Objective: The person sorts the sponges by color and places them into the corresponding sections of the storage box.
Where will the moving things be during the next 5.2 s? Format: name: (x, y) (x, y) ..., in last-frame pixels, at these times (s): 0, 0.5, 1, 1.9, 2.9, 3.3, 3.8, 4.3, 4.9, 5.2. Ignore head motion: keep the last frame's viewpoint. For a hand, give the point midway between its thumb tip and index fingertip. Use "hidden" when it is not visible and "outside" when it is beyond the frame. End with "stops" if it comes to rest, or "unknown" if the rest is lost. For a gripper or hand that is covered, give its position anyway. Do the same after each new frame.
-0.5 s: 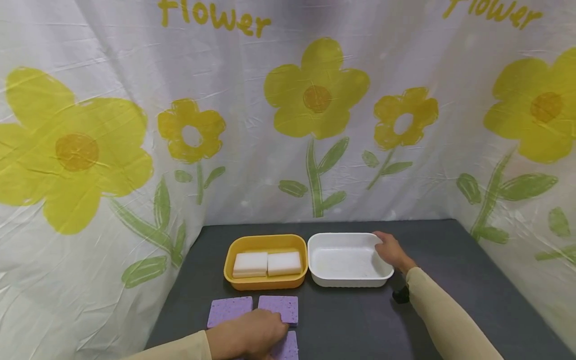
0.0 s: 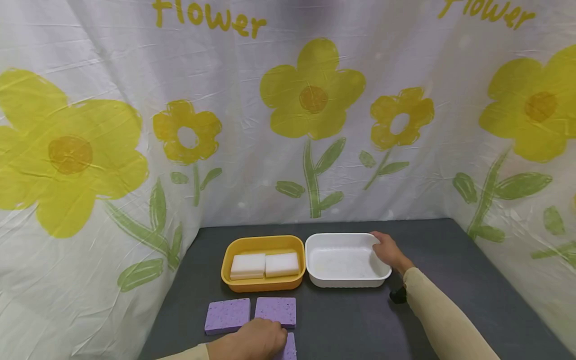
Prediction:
purple sponge: (292, 325) (305, 302) (316, 283) (356, 258) (367, 259) (369, 261) (369, 260) (366, 261) (361, 261) (361, 261)

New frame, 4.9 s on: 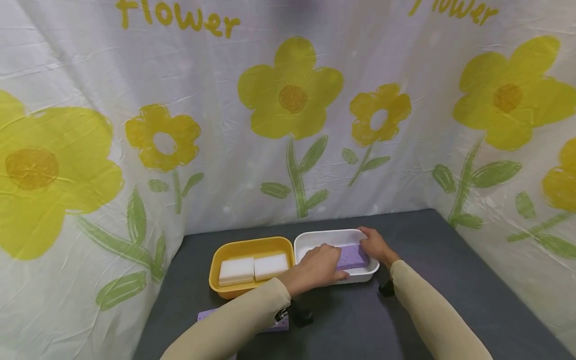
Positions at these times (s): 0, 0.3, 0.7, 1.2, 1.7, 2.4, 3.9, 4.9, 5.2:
purple sponge: (280, 324) (280, 324) (280, 323) (280, 323) (280, 322) (278, 316) (302, 290) (342, 254) (349, 249)
left hand: (337, 269) (324, 283) (308, 306) (284, 320) (273, 319) (270, 315) (289, 297) (331, 255) (339, 252)

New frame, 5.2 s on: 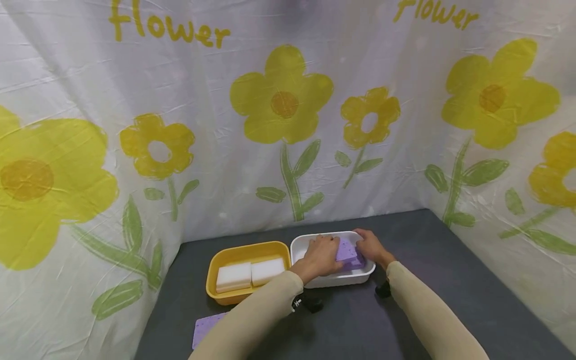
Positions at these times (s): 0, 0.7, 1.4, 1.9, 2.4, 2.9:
left hand: (335, 254) (342, 256) (342, 256) (336, 255) (327, 263) (305, 279)

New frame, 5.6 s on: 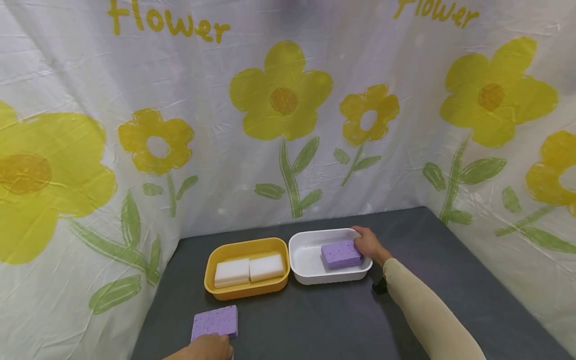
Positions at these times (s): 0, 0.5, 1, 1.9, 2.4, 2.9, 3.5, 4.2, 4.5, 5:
purple sponge: hidden hidden (243, 338) (290, 264) (303, 256) (314, 259) (317, 261) stops

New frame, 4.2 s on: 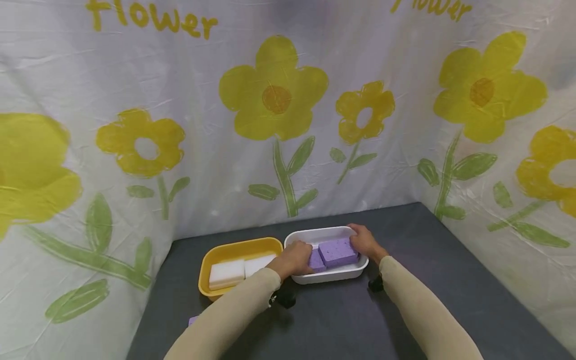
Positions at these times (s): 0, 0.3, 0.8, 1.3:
left hand: (307, 264) (309, 262) (305, 261) (288, 269)

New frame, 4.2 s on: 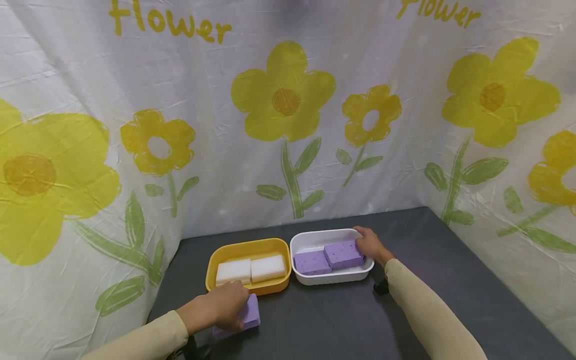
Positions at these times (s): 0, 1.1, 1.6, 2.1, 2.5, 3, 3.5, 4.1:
purple sponge: (245, 313) (309, 259) (316, 257) (317, 256) (317, 256) (319, 255) (321, 258) (316, 259)
left hand: (235, 317) (297, 264) (304, 260) (308, 257) (310, 255) (312, 253) (317, 256) (304, 247)

